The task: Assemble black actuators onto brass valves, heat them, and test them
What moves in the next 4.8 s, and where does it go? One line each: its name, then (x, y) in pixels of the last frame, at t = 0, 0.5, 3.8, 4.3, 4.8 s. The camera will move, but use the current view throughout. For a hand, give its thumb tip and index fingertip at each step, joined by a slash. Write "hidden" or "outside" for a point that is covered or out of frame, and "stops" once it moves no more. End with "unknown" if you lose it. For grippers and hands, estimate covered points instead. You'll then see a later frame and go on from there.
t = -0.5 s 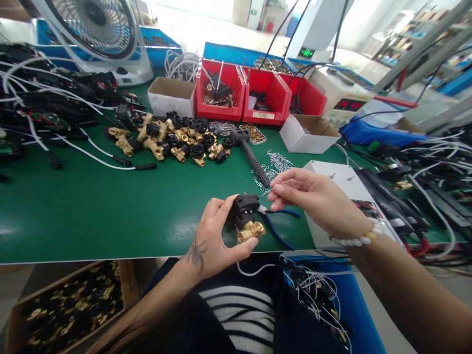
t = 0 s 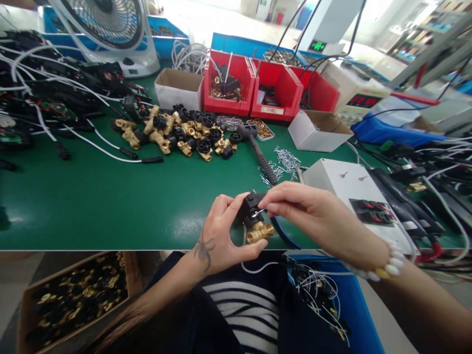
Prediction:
black actuator with brass valve: (255, 217) (254, 218) (260, 220) (261, 217) (264, 227)
dark gray mallet: (257, 149) (257, 149) hidden (318, 209) (275, 203)
left hand: (261, 239)/(251, 194) (263, 239)/(251, 194) (263, 239)/(256, 200) (264, 238)/(255, 197) (268, 241)/(258, 218)

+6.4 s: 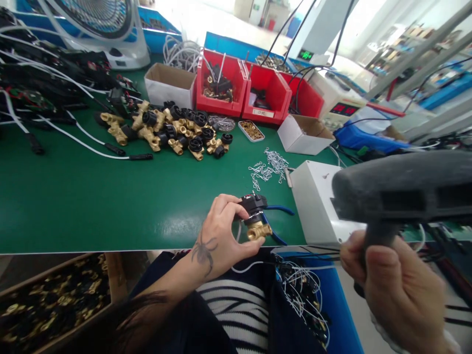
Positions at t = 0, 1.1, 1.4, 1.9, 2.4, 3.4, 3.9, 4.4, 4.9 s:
black actuator with brass valve: (254, 216) (251, 215) (252, 223) (253, 226) (250, 215) (250, 217) (252, 216) (250, 217) (245, 213)
dark gray mallet: hidden (290, 227) (292, 215) (268, 208) (296, 231) (296, 227) (354, 217) (301, 225) (282, 228)

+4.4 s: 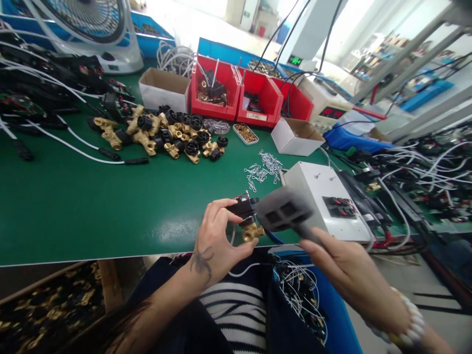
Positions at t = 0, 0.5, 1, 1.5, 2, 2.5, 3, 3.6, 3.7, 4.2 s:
black actuator with brass valve: (247, 217) (243, 213) (247, 216) (249, 226) (245, 225) (245, 214) (247, 215) (244, 215) (246, 214) (256, 207)
dark gray mallet: (296, 223) (278, 227) (321, 220) (262, 213) (250, 207) (291, 224) (314, 219) (286, 214) (345, 144) (316, 131)
left hand: (250, 234)/(240, 223) (249, 234)/(239, 223) (249, 233)/(237, 222) (248, 231)/(240, 211) (249, 230)/(238, 209) (249, 232)/(240, 220) (250, 233)/(240, 222) (248, 232)/(239, 222) (248, 232)/(239, 221) (256, 229)/(254, 213)
right hand: (301, 237)/(311, 256) (297, 237)/(306, 255) (303, 235)/(309, 252) (264, 240)/(254, 216) (253, 234)/(238, 209) (304, 238)/(308, 256) (314, 235)/(319, 260) (303, 220)/(313, 244) (329, 173)/(326, 195) (313, 130)/(319, 124)

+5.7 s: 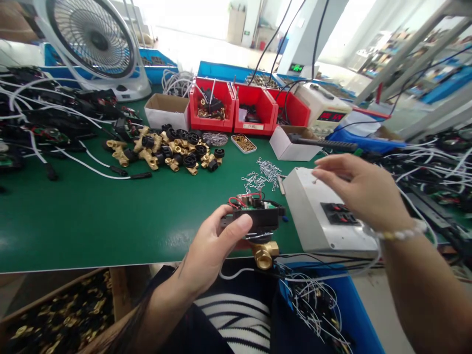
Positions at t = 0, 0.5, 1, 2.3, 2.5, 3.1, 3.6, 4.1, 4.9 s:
black actuator with brass valve: (257, 225) (258, 237) (256, 243) (262, 242) (254, 235) (254, 230) (256, 231) (252, 229) (213, 248)
left hand: (251, 213)/(254, 209) (247, 217)/(258, 215) (256, 232)/(252, 215) (281, 270)/(250, 214) (250, 221)/(249, 210) (239, 216)/(250, 211) (240, 216)/(249, 208) (227, 214)/(253, 214) (229, 224)/(241, 229)
right hand: (309, 176)/(308, 175) (310, 180)/(309, 177) (317, 167)/(315, 180) (316, 173)/(314, 179) (315, 174)/(314, 179) (312, 177)/(314, 177) (312, 178)/(314, 178) (311, 178)/(314, 178) (307, 175)/(312, 177)

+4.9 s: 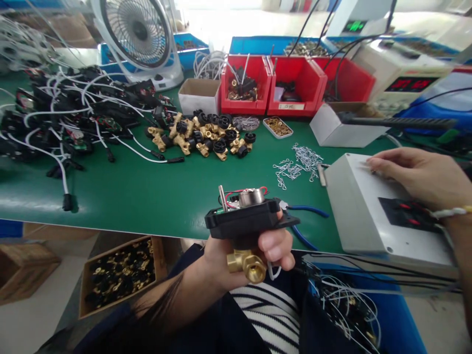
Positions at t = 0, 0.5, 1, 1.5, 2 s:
black actuator with brass valve: (248, 231) (252, 229) (251, 226) (250, 227) (262, 218)
left hand: (267, 208)/(280, 216) (265, 208)/(282, 217) (267, 204)/(280, 217) (262, 210)/(283, 217) (247, 197)/(293, 199)
right hand: (363, 162)/(370, 166) (373, 151)/(377, 168) (375, 150)/(374, 166) (367, 147)/(376, 167) (373, 151)/(372, 165)

